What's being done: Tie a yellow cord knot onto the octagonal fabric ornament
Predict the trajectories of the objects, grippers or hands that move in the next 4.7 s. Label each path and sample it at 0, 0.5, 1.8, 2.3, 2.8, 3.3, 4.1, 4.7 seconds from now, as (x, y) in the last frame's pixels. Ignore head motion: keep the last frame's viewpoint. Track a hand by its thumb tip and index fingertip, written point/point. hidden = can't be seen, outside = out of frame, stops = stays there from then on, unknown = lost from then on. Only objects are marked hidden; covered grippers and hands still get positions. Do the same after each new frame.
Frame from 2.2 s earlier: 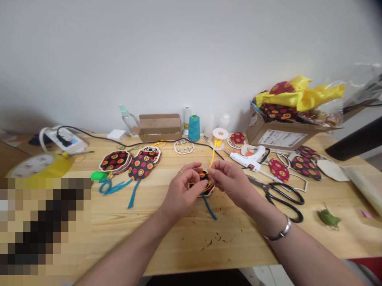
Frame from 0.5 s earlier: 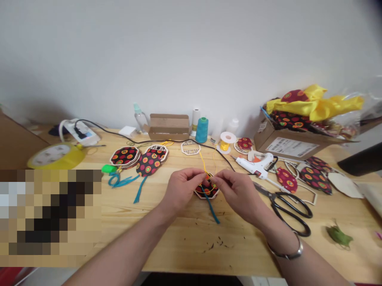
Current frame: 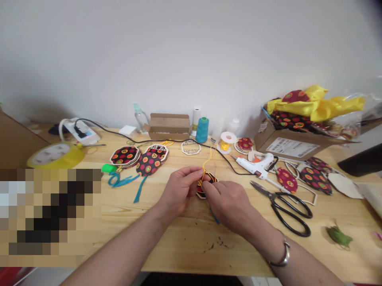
yellow cord: (204, 169) (209, 169) (215, 172) (217, 171) (219, 170) (217, 170) (217, 173) (216, 174)
left hand: (204, 171)/(205, 172) (208, 173)/(209, 174) (214, 179)/(216, 183) (210, 176)/(210, 178) (214, 187)/(214, 189) (215, 187)/(215, 188) (214, 181)/(213, 186) (214, 185)/(215, 187)
right hand: (210, 191)/(206, 190) (216, 171)/(212, 177) (213, 178)/(215, 182) (220, 172)/(221, 178) (220, 170)/(221, 176) (215, 173)/(219, 180) (214, 179)/(217, 184) (214, 182)/(217, 186)

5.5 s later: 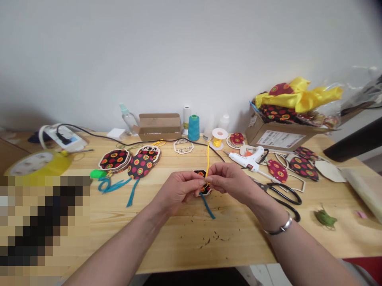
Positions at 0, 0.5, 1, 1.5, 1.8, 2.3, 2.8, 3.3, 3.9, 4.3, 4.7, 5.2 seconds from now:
yellow cord: (207, 171) (201, 169) (199, 167) (200, 167) (205, 169) (209, 169) (209, 169) (209, 168) (208, 170) (209, 170) (211, 167) (211, 166)
left hand: (205, 180)/(206, 183) (202, 173)/(203, 177) (198, 171)/(199, 172) (198, 171)/(198, 172) (204, 175)/(206, 176) (207, 178)/(210, 178) (209, 180)/(212, 181) (208, 178)/(210, 181) (208, 179)/(209, 183) (206, 178)/(208, 180) (202, 176)/(203, 178) (209, 186)/(210, 189)
right hand: (206, 179)/(209, 182) (209, 172)/(211, 180) (200, 189)/(200, 191) (205, 173)/(207, 182) (204, 169)/(203, 175) (206, 170)/(207, 177) (207, 171)/(211, 180) (205, 174)/(209, 180) (207, 177)/(208, 182) (209, 174)/(211, 180) (214, 168)/(215, 174) (208, 169)/(212, 176)

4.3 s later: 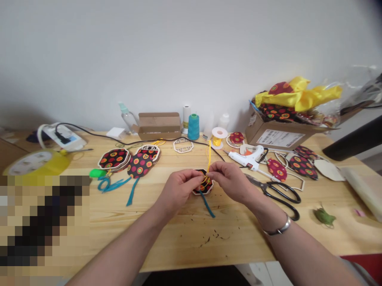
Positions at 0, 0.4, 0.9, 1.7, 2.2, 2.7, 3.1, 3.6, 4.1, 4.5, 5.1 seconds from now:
yellow cord: (209, 168) (210, 166) (210, 165) (207, 168) (207, 169) (206, 170) (206, 170) (207, 171) (204, 170) (199, 169) (198, 167)
left hand: (205, 177)/(208, 179) (202, 175)/(203, 177) (209, 185)/(210, 188) (205, 177)/(207, 177) (206, 178)/(206, 182) (206, 179)/(207, 180) (206, 178)/(207, 180) (206, 179)/(208, 180) (204, 176)/(204, 177) (200, 171)/(200, 172) (199, 171)/(198, 171)
right hand: (208, 173)/(210, 179) (214, 167)/(214, 173) (208, 167)/(212, 175) (204, 173)/(209, 180) (205, 175)/(209, 181) (205, 176)/(208, 180) (204, 176)/(208, 180) (204, 175)/(208, 179) (209, 175)/(206, 179) (207, 182)/(204, 187) (202, 189)/(201, 192)

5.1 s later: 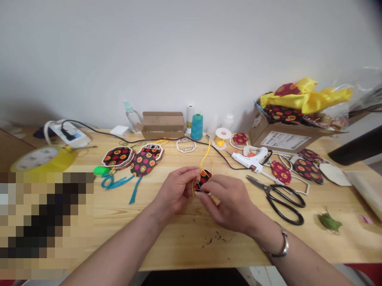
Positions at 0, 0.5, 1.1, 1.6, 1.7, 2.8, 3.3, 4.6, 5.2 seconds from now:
yellow cord: (202, 168) (212, 169) (214, 169) (211, 171) stops
left hand: (202, 171)/(202, 171) (209, 177)/(211, 179) (212, 179)/(213, 182) (209, 176)/(210, 181) (209, 176)/(210, 181) (212, 185)/(214, 185) (211, 182)/(206, 177) (211, 181)/(210, 184) (210, 182)/(210, 184)
right hand: (205, 190)/(205, 192) (208, 170)/(209, 177) (209, 170)/(215, 178) (210, 177)/(210, 178) (209, 177)/(210, 178) (213, 169)/(215, 174) (210, 174)/(214, 180) (210, 178)/(212, 182) (210, 179)/(212, 182)

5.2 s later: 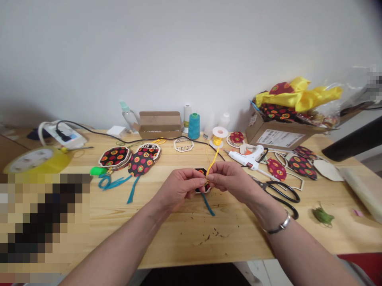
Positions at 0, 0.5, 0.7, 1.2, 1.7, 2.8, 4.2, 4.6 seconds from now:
yellow cord: (209, 170) (200, 167) (198, 165) (198, 165) (202, 168) (206, 168) (210, 166) (211, 165)
left hand: (207, 180)/(207, 182) (201, 169)/(201, 173) (199, 167)/(200, 169) (197, 169)/(198, 169) (203, 172)/(204, 173) (206, 175)/(207, 178) stops
right hand: (207, 177)/(209, 180) (211, 171)/(212, 179) (211, 171)/(210, 177) (200, 191)/(199, 194) (202, 168)/(202, 174) (205, 173)/(206, 177) (211, 167)/(212, 173) (213, 166)/(213, 172)

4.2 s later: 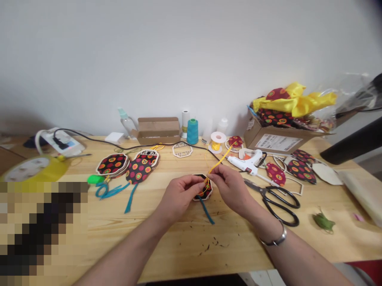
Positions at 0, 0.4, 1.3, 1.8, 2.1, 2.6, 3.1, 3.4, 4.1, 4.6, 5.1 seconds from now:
yellow cord: (209, 173) (210, 172) (210, 173) (206, 175) (205, 177) (206, 178) (202, 174) (197, 173) (196, 171) (209, 175) (207, 177)
left hand: (206, 184)/(209, 182) (205, 182)/(207, 184) (210, 192)/(209, 196) (207, 186)/(205, 181) (206, 185)/(209, 186) (205, 186)/(206, 188) (202, 180)/(203, 183) (199, 176)/(199, 178) (197, 177)/(196, 179) (207, 187)/(206, 191) (208, 190)/(207, 193)
right hand: (210, 174)/(211, 180) (211, 173)/(212, 179) (207, 175)/(211, 181) (205, 178)/(208, 184) (204, 180)/(206, 185) (203, 182)/(208, 187) (207, 179)/(202, 181) (206, 181)/(206, 187) (201, 194)/(200, 197) (206, 174)/(210, 186) (203, 179)/(210, 188)

